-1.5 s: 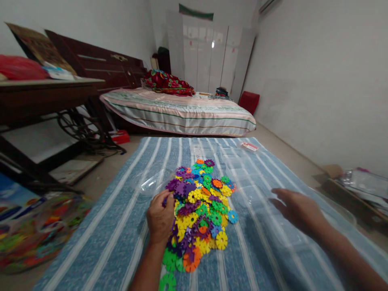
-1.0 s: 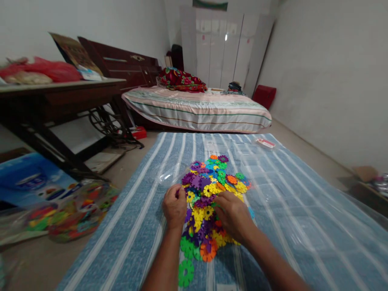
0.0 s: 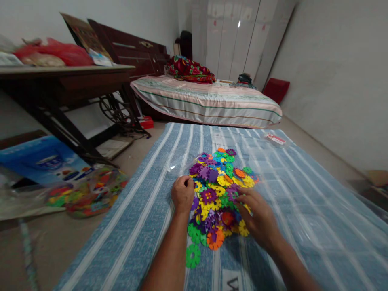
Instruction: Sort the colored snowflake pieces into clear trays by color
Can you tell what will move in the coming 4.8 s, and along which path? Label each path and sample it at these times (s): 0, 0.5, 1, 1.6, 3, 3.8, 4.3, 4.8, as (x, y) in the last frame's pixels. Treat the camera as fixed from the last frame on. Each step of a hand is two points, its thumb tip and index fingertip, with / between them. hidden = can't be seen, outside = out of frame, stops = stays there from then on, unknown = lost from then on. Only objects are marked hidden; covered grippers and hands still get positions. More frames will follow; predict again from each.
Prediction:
light purple snowflake piece: (232, 192) (267, 192) (272, 188) stops
right hand: (240, 203)/(236, 202) (263, 190)/(260, 186) (225, 228)/(224, 212) (234, 222)/(228, 207) (231, 191)/(229, 183) (231, 190)/(231, 182) (233, 191)/(232, 189) (238, 191)/(232, 189)

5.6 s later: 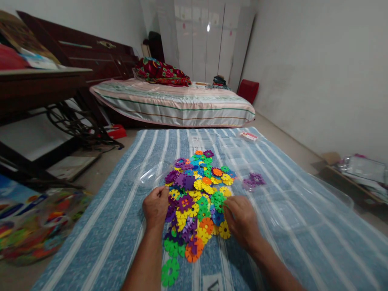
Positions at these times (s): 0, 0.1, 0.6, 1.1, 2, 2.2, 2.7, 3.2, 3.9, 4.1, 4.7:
clear plastic tray: (281, 215) (281, 215) (281, 215) (281, 215) (281, 215) (283, 213) (280, 213) (276, 208) stops
right hand: (227, 205)/(223, 209) (227, 207)/(223, 212) (228, 211)/(225, 217) (227, 215)/(224, 219) (253, 225)/(246, 220) (263, 223)/(257, 219) (270, 219)/(266, 213) (262, 216)/(256, 210) (227, 232)/(222, 221) (228, 233)/(222, 225) (235, 227)/(231, 235)

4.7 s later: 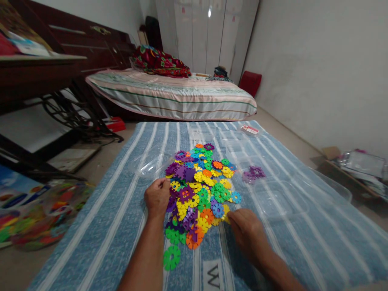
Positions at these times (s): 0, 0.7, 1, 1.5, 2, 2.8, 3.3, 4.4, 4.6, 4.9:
yellow snowflake piece: (227, 217) (260, 204) (277, 198) stops
yellow snowflake piece: hidden hidden hidden hidden hidden (226, 196) (227, 196) (229, 193) (254, 184) (270, 201)
right hand: (233, 217)/(230, 224) (261, 200)/(256, 198) (229, 220)/(223, 223) (225, 221)/(220, 226) (228, 202)/(222, 196) (232, 200)/(227, 204) (226, 201)/(227, 203) (234, 192)/(230, 192) (258, 188)/(255, 186) (258, 197)/(256, 195)

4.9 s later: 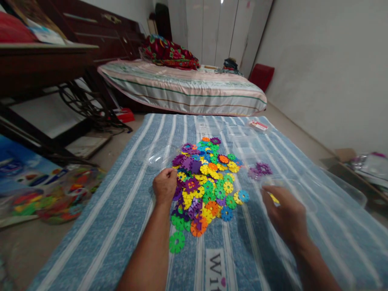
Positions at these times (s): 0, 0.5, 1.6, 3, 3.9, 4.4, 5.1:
yellow snowflake piece: hidden hidden hidden (237, 198) (232, 193) (281, 184) (282, 194)
right hand: (264, 192)/(262, 190) (222, 205)/(223, 205) (227, 197)/(220, 196) (241, 205)/(235, 197) (236, 195)/(234, 202) (279, 186)/(276, 184) (232, 208)/(228, 211)

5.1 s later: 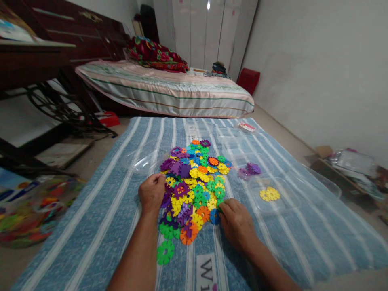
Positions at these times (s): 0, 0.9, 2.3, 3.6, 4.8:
green snowflake piece: (221, 207) (231, 156) (237, 152) stops
right hand: (223, 212)/(219, 214) (237, 156)/(236, 162) (222, 196)/(223, 194) (223, 207)/(221, 212) (214, 212)/(216, 208)

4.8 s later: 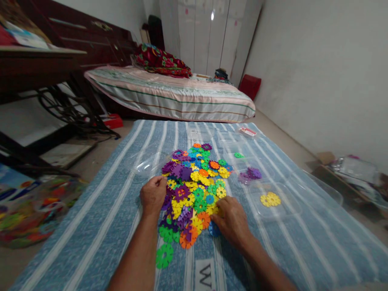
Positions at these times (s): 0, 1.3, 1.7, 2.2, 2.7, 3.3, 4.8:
small yellow snowflake piece: (215, 209) (237, 154) stops
left hand: (164, 179)/(166, 179) (164, 179)/(166, 180) (164, 179)/(166, 180) (164, 179)/(166, 180) (165, 180)/(166, 182) (169, 183)/(169, 185) (239, 168)/(235, 157)
right hand: (214, 216)/(216, 212) (239, 160)/(238, 159) (216, 202)/(217, 208) (214, 204)/(215, 212) (209, 198)/(208, 204) stops

